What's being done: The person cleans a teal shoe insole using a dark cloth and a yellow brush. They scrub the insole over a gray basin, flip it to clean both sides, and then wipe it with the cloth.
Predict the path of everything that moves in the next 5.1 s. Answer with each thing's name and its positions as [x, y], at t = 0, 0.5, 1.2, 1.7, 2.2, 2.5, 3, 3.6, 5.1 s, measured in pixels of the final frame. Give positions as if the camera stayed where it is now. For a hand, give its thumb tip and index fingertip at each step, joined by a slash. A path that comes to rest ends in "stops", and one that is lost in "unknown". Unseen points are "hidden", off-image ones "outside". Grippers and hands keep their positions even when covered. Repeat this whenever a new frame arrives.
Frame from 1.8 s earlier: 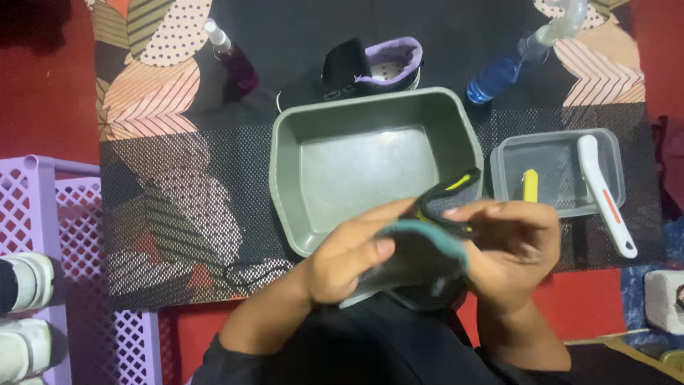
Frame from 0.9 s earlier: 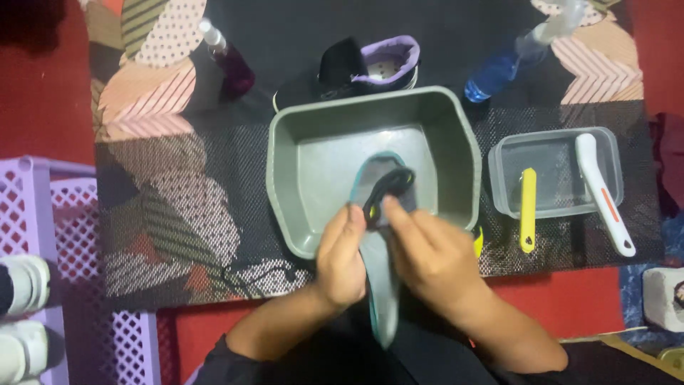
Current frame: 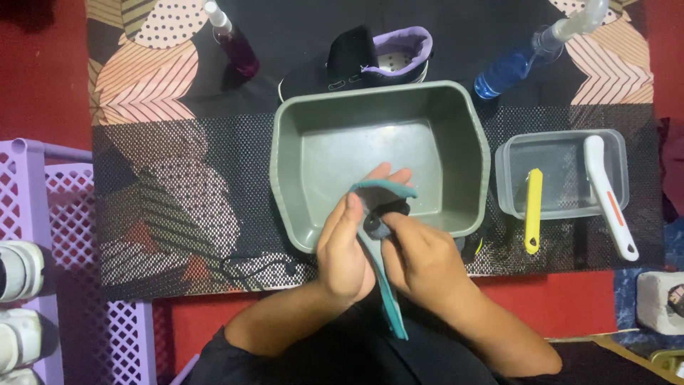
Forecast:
teal and gray insole: [376, 248] [398, 260] [400, 274] [400, 257] [386, 257] [386, 255] [381, 245] [399, 248] [380, 254]
dark gray and yellow cloth: [385, 217] [406, 191] [401, 197] [413, 177] [393, 178] [393, 188] [385, 192] [407, 158] [381, 161]
left hand: [353, 196]/[384, 168] [402, 237]/[404, 179] [399, 250]/[420, 191] [390, 246]/[412, 183] [375, 245]/[380, 171] [372, 239]/[384, 181] [348, 196]/[371, 168] [390, 241]/[396, 175] [379, 242]/[375, 172]
right hand: [385, 235]/[381, 219] [399, 217]/[404, 196] [393, 223]/[392, 205] [406, 199]/[404, 180] [399, 191]/[392, 177] [392, 210]/[387, 191] [390, 222]/[377, 207] [417, 179]/[399, 163] [386, 185]/[373, 167]

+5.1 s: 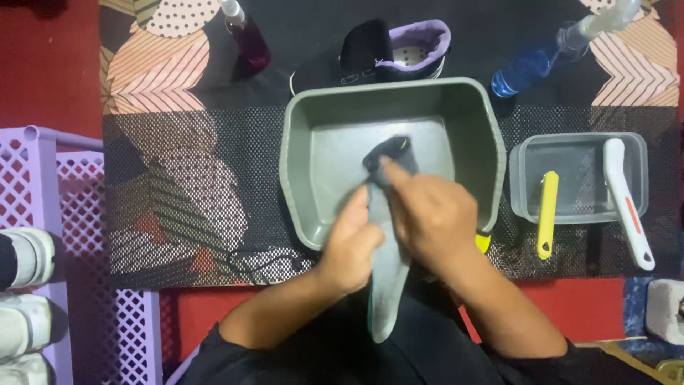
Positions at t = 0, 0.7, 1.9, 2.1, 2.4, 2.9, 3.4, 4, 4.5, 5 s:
teal and gray insole: [388, 255] [386, 258] [384, 256] [383, 257] [390, 257] [394, 268] [386, 268] [359, 227] [350, 188] [352, 193]
dark gray and yellow cloth: [391, 160] [387, 168] [377, 174] [388, 170] [385, 172] [382, 173] [378, 197] [386, 199] [368, 213] [376, 199]
left hand: [387, 242]/[384, 171] [374, 244]/[373, 176] [380, 233]/[381, 170] [372, 235]/[373, 176] [385, 236]/[388, 190] [372, 245]/[362, 186] [374, 258]/[384, 171] [352, 195]/[365, 144] [312, 159]/[369, 128] [325, 174]/[376, 138]
right hand: [396, 185]/[384, 167] [391, 192]/[379, 175] [389, 192]/[373, 176] [398, 192]/[381, 171] [392, 188]/[378, 178] [390, 191]/[373, 180] [384, 211]/[375, 203] [376, 215]/[382, 197] [378, 232]/[367, 215] [384, 216]/[373, 201]

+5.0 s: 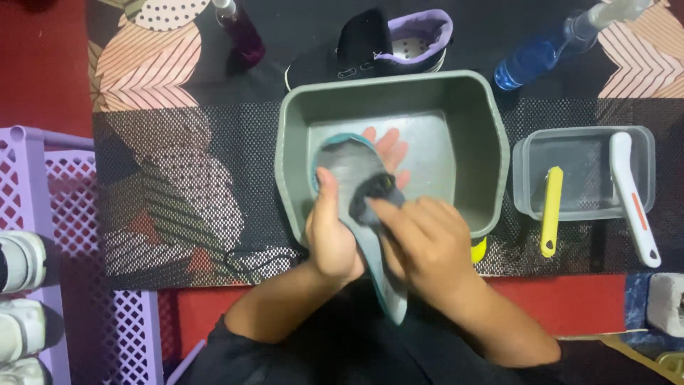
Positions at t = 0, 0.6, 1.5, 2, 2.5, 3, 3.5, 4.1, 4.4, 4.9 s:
teal and gray insole: [351, 192] [355, 191] [361, 213] [374, 221] [368, 163] [357, 166] [356, 163] [377, 176] [379, 186] [379, 186]
dark gray and yellow cloth: [376, 199] [387, 207] [366, 187] [377, 176] [391, 181] [378, 216] [375, 205] [400, 150] [401, 142] [403, 154]
left hand: [322, 172]/[377, 134] [316, 169]/[377, 126] [313, 167]/[410, 138] [334, 173]/[400, 149] [359, 187]/[414, 153] [330, 166]/[382, 131] [335, 164]/[374, 140] [370, 177]/[390, 166] [346, 170]/[375, 150] [361, 179]/[378, 151]
right hand: [384, 217]/[372, 201] [392, 233]/[384, 210] [375, 217]/[362, 194] [383, 209]/[371, 190] [394, 214]/[380, 192] [390, 228]/[375, 214] [391, 221]/[375, 207] [397, 185]/[383, 166] [407, 171]/[396, 154] [408, 178]/[400, 162]

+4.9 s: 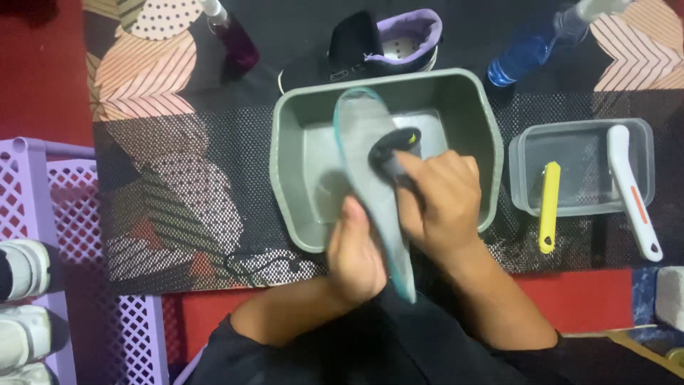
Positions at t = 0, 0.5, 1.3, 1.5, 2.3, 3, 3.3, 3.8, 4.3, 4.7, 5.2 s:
teal and gray insole: [372, 187] [351, 153] [370, 150] [384, 155] [326, 142] [354, 124] [414, 117] [363, 102] [366, 123] [342, 110] [323, 116]
dark gray and yellow cloth: [394, 155] [364, 209] [388, 171] [383, 208] [356, 216] [368, 203] [408, 169] [368, 205] [369, 214] [442, 214] [375, 235]
left hand: [353, 181]/[371, 152] [334, 169]/[372, 156] [349, 177]/[366, 185] [354, 179]/[373, 175] [309, 159]/[349, 142] [324, 171]/[372, 145] [379, 186]/[399, 157] [337, 146]/[362, 129] [337, 174]/[356, 141] [327, 174]/[345, 149] [314, 164]/[336, 128]
right hand: [400, 178]/[391, 163] [373, 230]/[361, 211] [395, 201]/[382, 181] [398, 223]/[383, 207] [367, 236]/[359, 221] [380, 225]/[372, 207] [409, 192]/[403, 175] [381, 231]/[375, 213] [378, 218]/[359, 196] [440, 234]/[433, 198] [380, 248]/[366, 238]

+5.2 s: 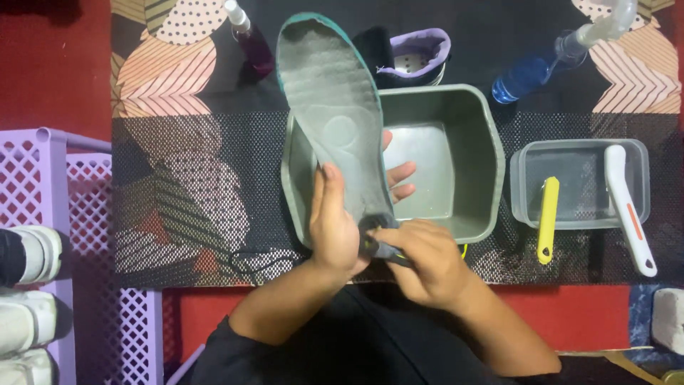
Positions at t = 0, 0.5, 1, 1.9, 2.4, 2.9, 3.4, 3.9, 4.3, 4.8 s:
teal and gray insole: [337, 123] [353, 129] [380, 152] [339, 131] [351, 136] [338, 139] [349, 143] [344, 132] [352, 150] [395, 125]
dark gray and yellow cloth: [381, 237] [371, 232] [373, 225] [423, 226] [419, 242] [398, 256] [388, 248] [388, 243] [386, 245] [407, 242]
left hand: [326, 167]/[347, 136] [337, 174]/[374, 165] [348, 183]/[361, 161] [326, 166]/[338, 136] [340, 167]/[354, 140] [330, 167]/[340, 142] [336, 172]/[350, 145] [330, 158]/[345, 132] [336, 165]/[350, 142] [357, 207]/[384, 143]
right hand: [384, 249]/[371, 240] [378, 246]/[369, 225] [381, 243]/[374, 221] [413, 248]/[413, 220] [417, 248]/[409, 235] [404, 263]/[394, 248] [399, 253]/[383, 241] [398, 250]/[382, 237] [392, 253]/[389, 232] [407, 277]/[403, 236]

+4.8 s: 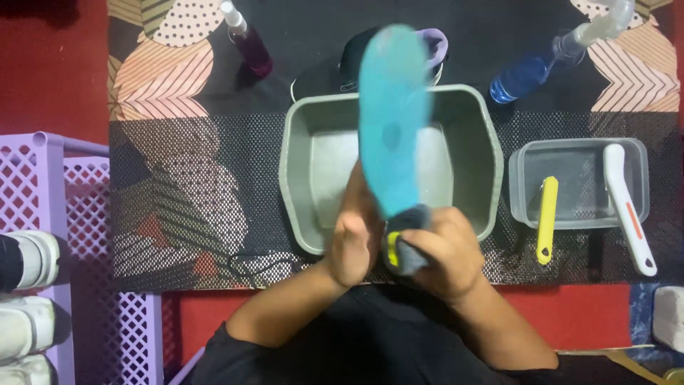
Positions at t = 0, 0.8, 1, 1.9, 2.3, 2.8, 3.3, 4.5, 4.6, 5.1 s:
teal and gray insole: [393, 123] [369, 175] [377, 197] [391, 226] [395, 244] [437, 292] [356, 244] [313, 253] [329, 263] [224, 223]
dark gray and yellow cloth: [406, 241] [480, 216] [406, 187] [497, 170] [460, 187] [506, 192] [472, 176] [437, 212] [409, 217] [261, 165]
left hand: [355, 206]/[382, 141] [394, 204]/[394, 160] [406, 238]/[411, 203] [369, 261]/[386, 179] [393, 231]/[408, 192] [412, 296]/[428, 281] [341, 232]/[365, 222] [300, 265]/[343, 204] [310, 276]/[334, 226] [198, 224]/[207, 193]
right hand: [406, 276]/[402, 235] [477, 203]/[486, 203] [417, 207]/[404, 187] [499, 171]/[507, 155] [470, 187]/[482, 174] [516, 191]/[526, 163] [526, 169]/[573, 177] [411, 237]/[431, 215] [398, 226]/[424, 195] [421, 209]/[457, 174]

